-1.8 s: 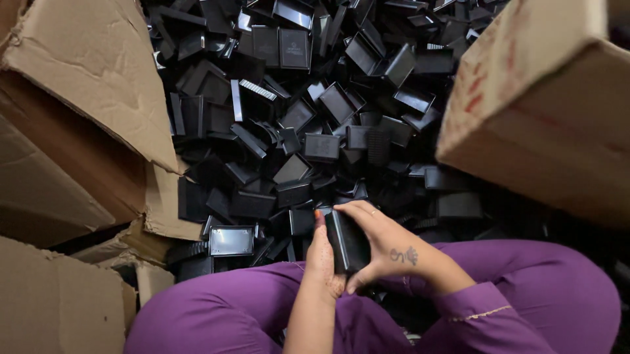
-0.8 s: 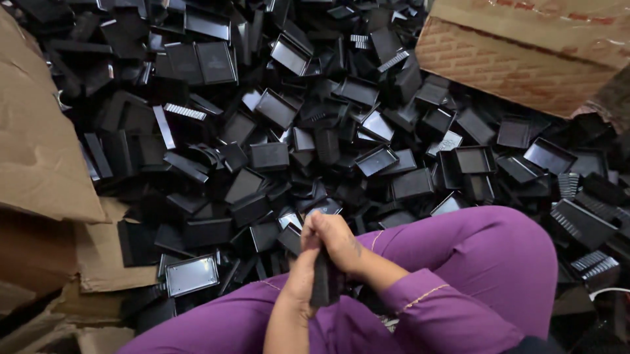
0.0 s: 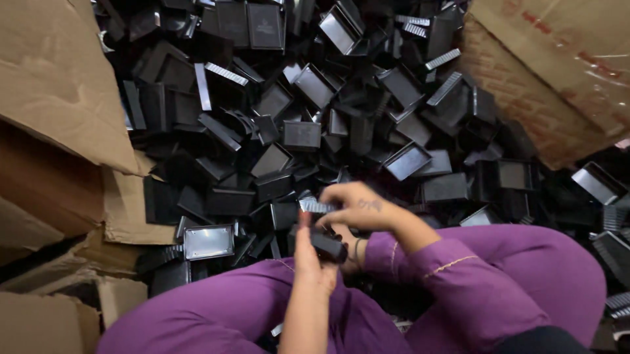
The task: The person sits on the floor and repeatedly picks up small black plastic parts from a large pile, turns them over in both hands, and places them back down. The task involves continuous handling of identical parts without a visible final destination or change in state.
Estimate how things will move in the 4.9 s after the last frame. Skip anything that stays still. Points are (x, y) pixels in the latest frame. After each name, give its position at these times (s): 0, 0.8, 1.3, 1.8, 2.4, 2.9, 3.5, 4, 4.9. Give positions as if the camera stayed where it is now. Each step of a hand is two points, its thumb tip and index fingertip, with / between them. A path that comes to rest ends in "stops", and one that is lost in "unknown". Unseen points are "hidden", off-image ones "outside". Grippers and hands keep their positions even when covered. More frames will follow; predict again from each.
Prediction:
black plastic case: (329, 246) (299, 243) (311, 227) (314, 227) (317, 221) (317, 217) (324, 220) (325, 221) (337, 225)
ribbed black case half: (317, 206) (315, 233) (336, 232) (357, 224) (347, 226) (354, 208) (348, 220) (355, 213) hidden
left hand: (303, 217)/(317, 218) (309, 222)/(300, 218) (312, 216)/(311, 206) (347, 228)/(343, 214) (345, 216)/(333, 203) (335, 214)/(317, 204) (340, 215)/(323, 198) (340, 218)/(322, 198) (358, 237)/(328, 206)
right hand: (332, 217)/(331, 204) (360, 196)/(359, 188) (343, 233)/(339, 212) (364, 204)/(358, 194) (355, 212)/(352, 189) (347, 222)/(360, 184) (351, 232)/(344, 197) (355, 228)/(341, 199) (352, 204)/(339, 218)

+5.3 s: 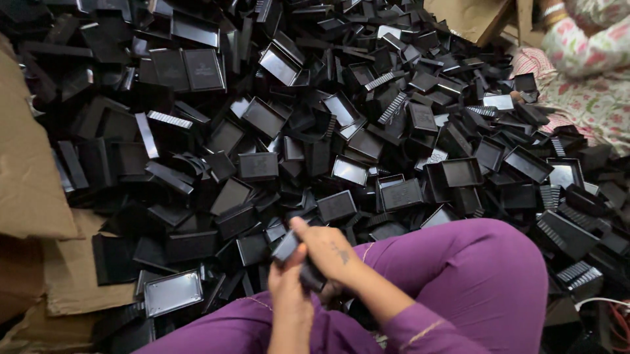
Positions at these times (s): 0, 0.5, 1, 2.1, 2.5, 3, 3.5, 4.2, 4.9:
black plastic case: (295, 256) (289, 265) (282, 256) (388, 319) hidden hidden hidden hidden hidden
black case lid: hidden (342, 170) (288, 221) (365, 260) (327, 266) (328, 261) (316, 267) (356, 245) hidden
black case half: hidden hidden hidden (405, 162) (405, 162) (367, 211) (326, 264) (355, 240) hidden
left hand: (299, 250)/(291, 240) (282, 254)/(277, 252) (273, 248)/(272, 244) (369, 270)/(368, 252) (303, 257)/(320, 246) (298, 258)/(307, 257) (298, 247)/(317, 232) (359, 254)/(366, 245) (342, 257)/(337, 248)
right hand: (295, 223)/(297, 243) (342, 187)/(349, 174) (282, 262)/(278, 224) (414, 342)/(368, 248) (437, 173)/(441, 126) (396, 159)/(369, 142) (347, 303)/(304, 220) (339, 219)/(370, 212) (357, 196)/(350, 186)

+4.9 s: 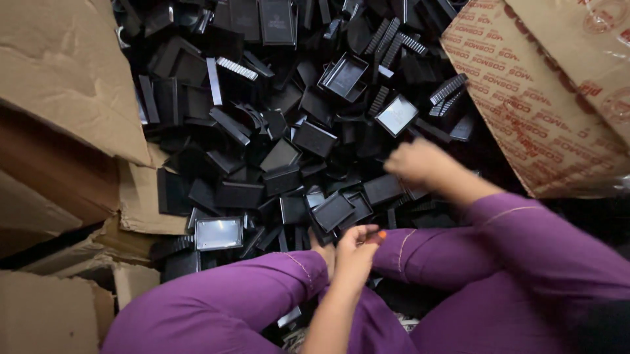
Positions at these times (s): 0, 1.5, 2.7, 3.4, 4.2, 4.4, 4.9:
ribbed black plastic case: hidden (335, 206) (349, 225) (361, 221) (452, 149) hidden hidden
black case lid: hidden hidden hidden (349, 258) (327, 237) (333, 241) (344, 245)
left hand: (379, 236)/(374, 226) (316, 220)/(308, 215) (322, 206)/(333, 192) (343, 211)/(337, 199) (295, 202)/(311, 201) (301, 213)/(320, 220) (312, 219)/(342, 229)
right hand: (406, 178)/(400, 167) (345, 230)/(334, 195) (353, 244)/(349, 183) (364, 239)/(355, 182) (442, 198)/(457, 128) (586, 118)/outside (432, 149)/(441, 135)

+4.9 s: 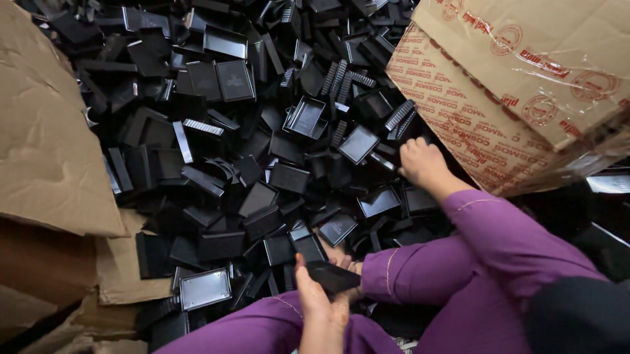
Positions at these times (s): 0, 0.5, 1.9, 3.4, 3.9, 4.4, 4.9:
black case lid: (333, 276) (344, 256) (340, 226) hidden hidden hidden hidden
black case half: hidden (348, 232) (344, 218) hidden hidden hidden hidden
black case lid: hidden hidden hidden (307, 272) (314, 275) (324, 269) (333, 263)
black case half: hidden hidden hidden hidden (334, 246) (336, 239) (354, 192)
left hand: (297, 257)/(329, 261) (333, 250)/(314, 225) (331, 255)/(313, 228) (295, 254)/(285, 258) (300, 262)/(282, 271) (313, 261)/(279, 273) (309, 253)/(290, 251)
right hand: (399, 169)/(404, 155) (367, 219)/(350, 208) (361, 231)/(376, 216) (345, 264)/(322, 227) (343, 260)/(341, 246) (345, 256)/(346, 251) (362, 180)/(351, 187)

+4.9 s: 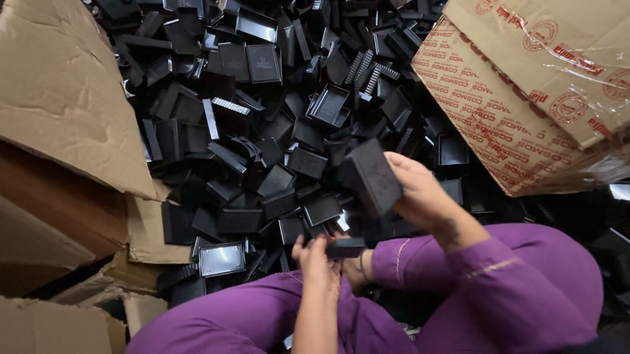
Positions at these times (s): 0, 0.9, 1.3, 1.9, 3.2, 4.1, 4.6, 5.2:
black case lid: (345, 248) (327, 255) (331, 241) (325, 240) (343, 227) hidden hidden hidden
black case half: (372, 178) (334, 248) (336, 236) (331, 235) (345, 218) hidden hidden hidden
black case lid: hidden hidden hidden hidden hidden hidden (361, 200) (308, 241)
left hand: (322, 236)/(304, 233) (288, 230)/(315, 221) (303, 227)/(315, 215) (280, 237)/(306, 209) (323, 234)/(317, 220) (307, 229)/(317, 223) (325, 234)/(329, 230) (274, 241)/(303, 228)
right hand: (381, 166)/(370, 173) (339, 278)/(330, 222) (347, 270)/(334, 225) (341, 270)/(326, 220) (357, 241)/(381, 226) (449, 90)/(449, 97) (377, 214)/(372, 193) (397, 195)/(404, 171)

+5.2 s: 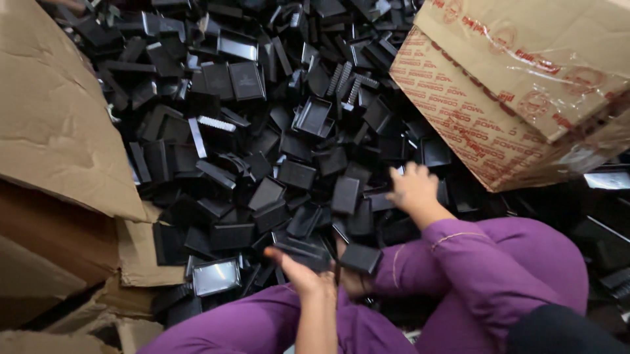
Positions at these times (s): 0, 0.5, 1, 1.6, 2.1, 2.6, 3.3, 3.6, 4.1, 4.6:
black case lid: (301, 251) (316, 240) (324, 231) (320, 238) (324, 233) (573, 7) hidden hidden hidden hidden
ribbed black case half: hidden (326, 209) (331, 211) (326, 227) (327, 224) (574, 4) hidden hidden hidden hidden
black case lid: hidden hidden hidden hidden hidden hidden (318, 257) (312, 227) (289, 222) (337, 242)
ribbed black case half: hidden hidden hidden hidden hidden hidden (317, 238) (331, 205) (316, 233) (345, 242)
left hand: (268, 253)/(296, 238) (300, 232)/(300, 228) (315, 235)/(316, 219) (303, 242)/(312, 220) (311, 236)/(314, 219) (312, 236)/(312, 234) (335, 257)/(325, 256) (304, 230)/(306, 227) (292, 227)/(310, 211) (332, 235)/(321, 217)
right hand: (386, 199)/(390, 175) (352, 223)/(336, 193) (346, 235)/(332, 199) (347, 256)/(328, 220) (349, 245)/(336, 210) (376, 157)/(370, 141) (317, 244)/(308, 227) (332, 201)/(322, 196) (322, 266)/(316, 199) (358, 273)/(335, 202)

